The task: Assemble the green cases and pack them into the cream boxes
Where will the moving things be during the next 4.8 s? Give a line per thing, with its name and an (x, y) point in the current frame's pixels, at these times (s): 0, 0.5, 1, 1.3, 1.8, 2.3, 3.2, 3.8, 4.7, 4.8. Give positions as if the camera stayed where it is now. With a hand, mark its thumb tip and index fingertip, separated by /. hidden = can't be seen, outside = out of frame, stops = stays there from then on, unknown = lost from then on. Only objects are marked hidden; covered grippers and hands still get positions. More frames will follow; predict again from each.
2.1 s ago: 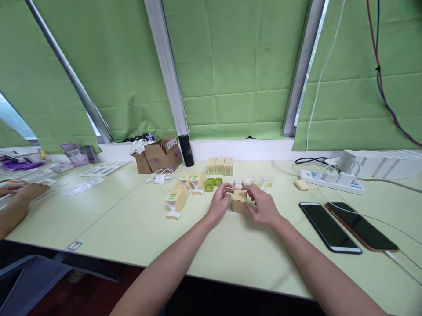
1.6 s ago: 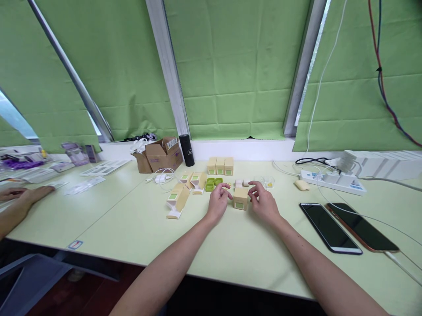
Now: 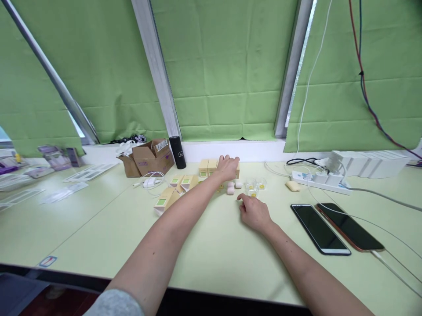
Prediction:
left hand: (233, 173)/(238, 164) (233, 177)/(237, 168) (240, 183)/(239, 176) (241, 181)/(239, 175) (242, 178)/(239, 173) unknown

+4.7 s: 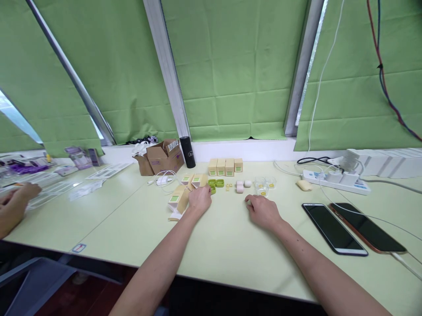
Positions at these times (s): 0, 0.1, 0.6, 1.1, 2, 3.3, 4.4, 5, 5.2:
green plastic case: (212, 190) (214, 190) (233, 195) (241, 196) (240, 195) stops
left hand: (208, 193)/(209, 194) (210, 193)/(211, 194) (228, 200)/(230, 201) (235, 203)/(237, 200) (236, 202)/(237, 190) (235, 200)/(236, 187) (235, 196)/(237, 198) (231, 195)/(233, 200) (231, 195)/(233, 199)
right hand: (252, 206)/(248, 204) (252, 206)/(248, 203) (248, 203)/(244, 194) (244, 203)/(243, 193) (243, 202)/(241, 190) (243, 199)/(243, 187) stops

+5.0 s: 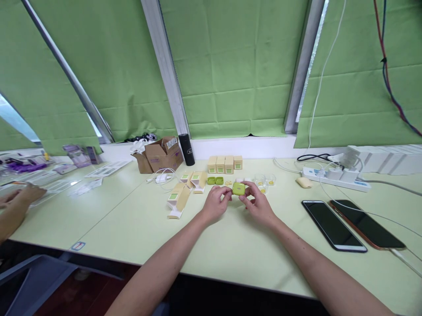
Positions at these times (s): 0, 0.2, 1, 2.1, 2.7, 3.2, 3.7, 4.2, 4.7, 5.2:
green plastic case: (239, 189) (239, 190) (238, 194) (219, 183) (219, 183) (224, 184) (229, 187) (231, 189) stops
small yellow insert: (227, 187) (227, 187) (227, 187) (227, 187) (227, 186) (231, 203) (242, 188) (249, 188) (245, 190) (244, 191)
left hand: (230, 193)/(233, 198) (230, 193)/(232, 196) (234, 199)/(240, 185) (222, 190)/(218, 179) (221, 189)/(217, 178) (225, 191)/(221, 179) (229, 194)/(227, 182) (231, 196)/(229, 184) stops
right hand: (241, 196)/(240, 184) (241, 196)/(240, 185) (240, 197)/(238, 189) (242, 204)/(233, 200) (234, 197)/(228, 195) (237, 202)/(231, 203) (244, 188)/(242, 187) (247, 183)/(250, 193) (246, 188)/(247, 186) (242, 191)/(244, 189)

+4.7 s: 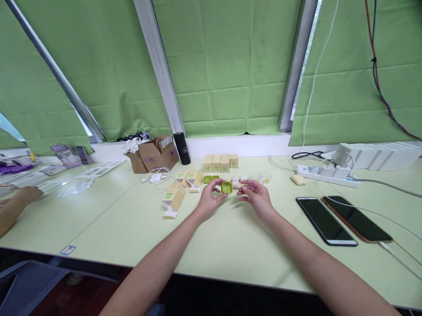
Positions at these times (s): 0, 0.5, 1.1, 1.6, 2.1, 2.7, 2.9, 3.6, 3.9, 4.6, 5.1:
green plastic case: (226, 188) (228, 189) (233, 192) (233, 193) (233, 194) (232, 193) (231, 190) (236, 188) stops
small yellow insert: (240, 189) (239, 189) (235, 191) (235, 193) (234, 194) (234, 193) (231, 191) hidden hidden hidden hidden
left hand: (227, 194)/(225, 182) (228, 195)/(227, 182) (233, 199)/(234, 187) (235, 200)/(235, 187) (236, 201)/(236, 188) (233, 200)/(235, 186) (232, 198)/(233, 184) (230, 189)/(231, 188) (233, 190)/(232, 190) stops
right hand: (241, 186)/(242, 184) (237, 190)/(239, 188) (240, 192)/(235, 191) (240, 193)/(235, 194) (240, 193)/(235, 196) (240, 195)/(234, 194) (241, 196)/(235, 188) stops

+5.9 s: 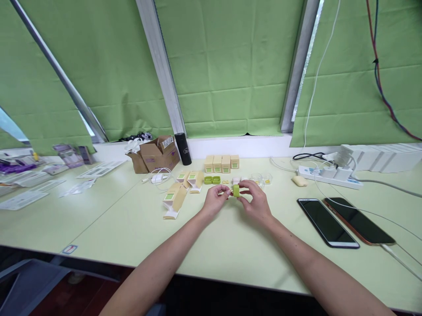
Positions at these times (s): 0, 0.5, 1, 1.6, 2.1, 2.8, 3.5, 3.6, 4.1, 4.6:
left hand: (234, 190)/(230, 192) (233, 190)/(229, 192) (227, 189)/(226, 186) (233, 197)/(233, 185) stops

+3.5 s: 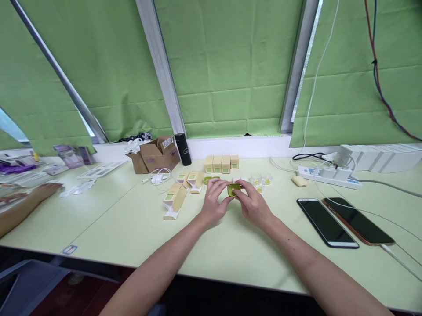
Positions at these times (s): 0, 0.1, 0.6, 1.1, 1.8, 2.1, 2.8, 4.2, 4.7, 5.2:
green plastic case: (233, 190) (234, 189) (234, 190) (236, 187) (237, 192) (235, 193) (222, 186) stops
left hand: (233, 196)/(233, 185) (233, 196)/(233, 185) (233, 196)/(232, 183) (230, 192)/(232, 185) (235, 199)/(235, 185) (236, 201)/(238, 187) (227, 194)/(220, 182) stops
right hand: (240, 196)/(230, 191) (240, 196)/(230, 191) (239, 196)/(232, 188) (242, 189)/(240, 190) (243, 183)/(241, 195) (241, 185)/(240, 197) (245, 194)/(241, 188) (242, 184)/(240, 186) (238, 190)/(239, 185) (236, 192)/(239, 186)

